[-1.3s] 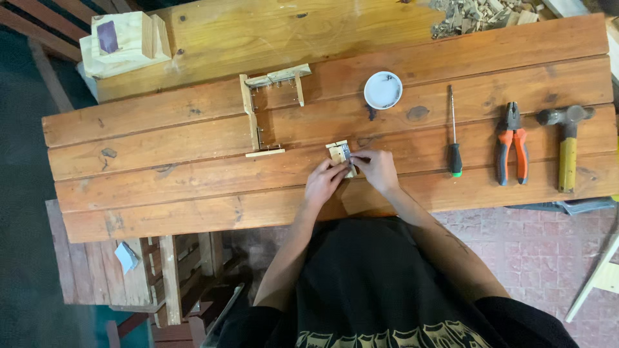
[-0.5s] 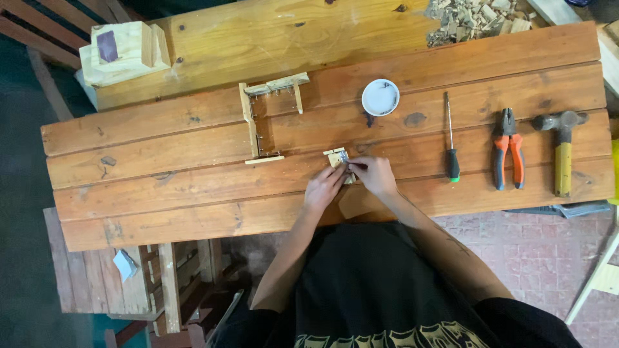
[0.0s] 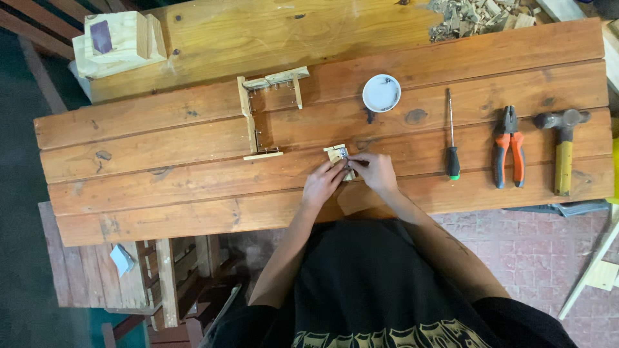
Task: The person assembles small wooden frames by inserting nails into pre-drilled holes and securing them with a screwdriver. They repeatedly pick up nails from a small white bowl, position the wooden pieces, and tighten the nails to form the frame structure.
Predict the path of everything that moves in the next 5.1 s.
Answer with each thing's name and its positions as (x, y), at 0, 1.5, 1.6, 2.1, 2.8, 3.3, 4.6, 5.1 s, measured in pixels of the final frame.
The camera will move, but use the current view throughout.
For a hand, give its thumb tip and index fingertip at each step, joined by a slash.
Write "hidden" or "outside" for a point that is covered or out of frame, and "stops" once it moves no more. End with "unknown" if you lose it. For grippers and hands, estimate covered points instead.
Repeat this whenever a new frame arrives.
right hand: (349, 162)/(347, 158) (349, 163)/(347, 161) (351, 161)/(347, 159) (398, 96)/(394, 94) (395, 98)/(393, 101) (395, 98)/(389, 98) (353, 163)/(348, 162) (347, 166)/(344, 163)

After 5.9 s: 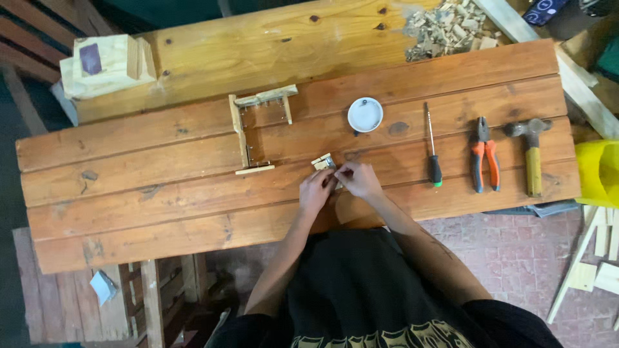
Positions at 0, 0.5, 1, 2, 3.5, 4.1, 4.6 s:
screwdriver with black and green handle: (433, 156) (433, 156) (436, 158) (353, 172) (336, 164) hidden hidden
right hand: (337, 176)/(339, 172) (346, 177)/(347, 174) (432, 170)/(447, 155) (347, 171)/(357, 163) (355, 175)/(339, 167) (360, 168)/(357, 175) (326, 179)/(334, 178)

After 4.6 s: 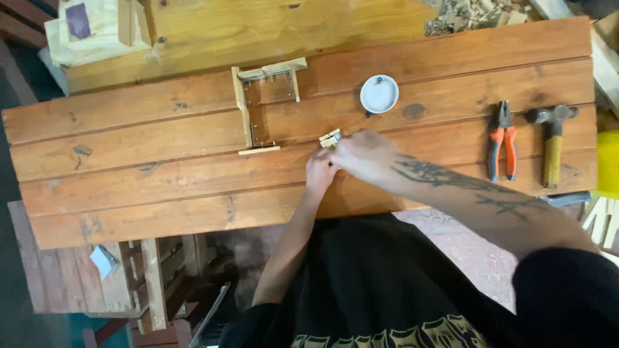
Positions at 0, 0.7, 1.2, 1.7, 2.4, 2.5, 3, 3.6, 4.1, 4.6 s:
screwdriver with black and green handle: hidden hidden hidden hidden (428, 159) (435, 153) (414, 140) stops
right hand: (337, 162)/(346, 162) (350, 155)/(354, 160) (357, 141)/(360, 152) (354, 148)/(353, 157) (414, 144)/(420, 154) (418, 154)/(425, 149) (351, 142)/(351, 139) (343, 143)/(340, 140) (345, 145)/(344, 140) (393, 84)/(390, 80)

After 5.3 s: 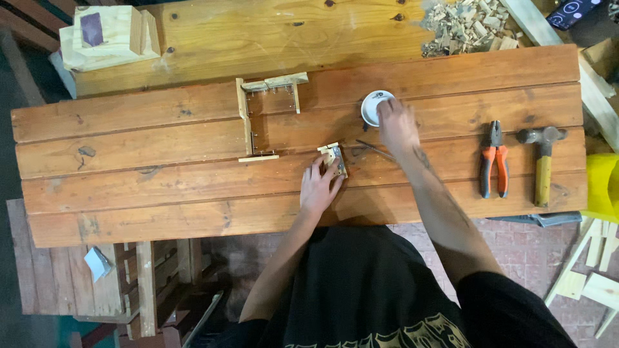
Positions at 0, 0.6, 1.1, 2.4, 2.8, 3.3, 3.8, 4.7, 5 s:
screwdriver with black and green handle: (382, 153) (382, 153) (382, 153) (382, 153) (382, 153) (382, 153) (382, 153) (421, 164) (434, 169)
left hand: (344, 175)/(339, 160) (343, 176)/(339, 161) (343, 176)/(341, 158) (344, 177)/(334, 153) (344, 178)/(334, 154) (344, 178)/(334, 153) (335, 165)/(338, 153) (339, 157)/(339, 154) (339, 155)/(337, 153)
right hand: (380, 117)/(381, 113) (344, 153)/(340, 150) (340, 155)/(349, 144) (345, 151)/(361, 139) (340, 154)/(355, 143) (342, 154)/(356, 143) (340, 155)/(354, 143) (407, 180)/(431, 168) (417, 178)/(426, 161)

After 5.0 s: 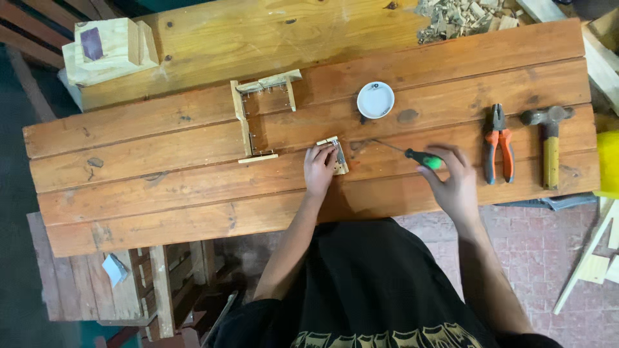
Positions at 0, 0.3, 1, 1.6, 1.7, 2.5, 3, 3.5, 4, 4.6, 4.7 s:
screwdriver with black and green handle: (406, 153) (358, 148) (354, 149) (352, 150) (353, 151) (336, 149) (339, 145) (340, 144) (352, 140) (340, 136) (340, 136)
right hand: (414, 167)/(422, 149) (361, 151)/(367, 139) (354, 151)/(358, 141) (351, 152)/(356, 143) (354, 152)/(360, 144) (350, 155)/(340, 141) (345, 154)/(348, 142) (353, 144)/(351, 157) (350, 148)/(358, 141) (342, 150)/(347, 145) (336, 151)/(348, 147)

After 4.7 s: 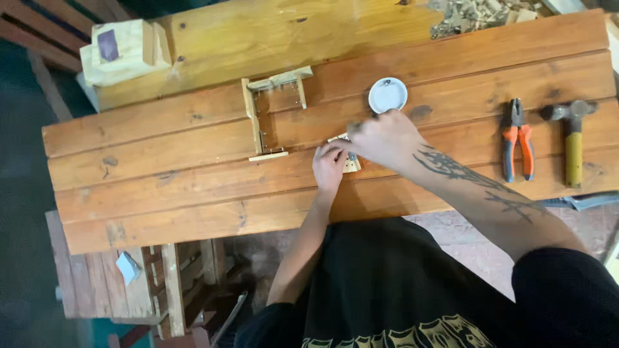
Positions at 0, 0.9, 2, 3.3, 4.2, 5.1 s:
right hand: (350, 145)/(362, 141) (369, 132)/(355, 135) (364, 126)/(371, 129) (351, 122)/(359, 134) (360, 132)/(367, 134) (361, 131)/(371, 137)

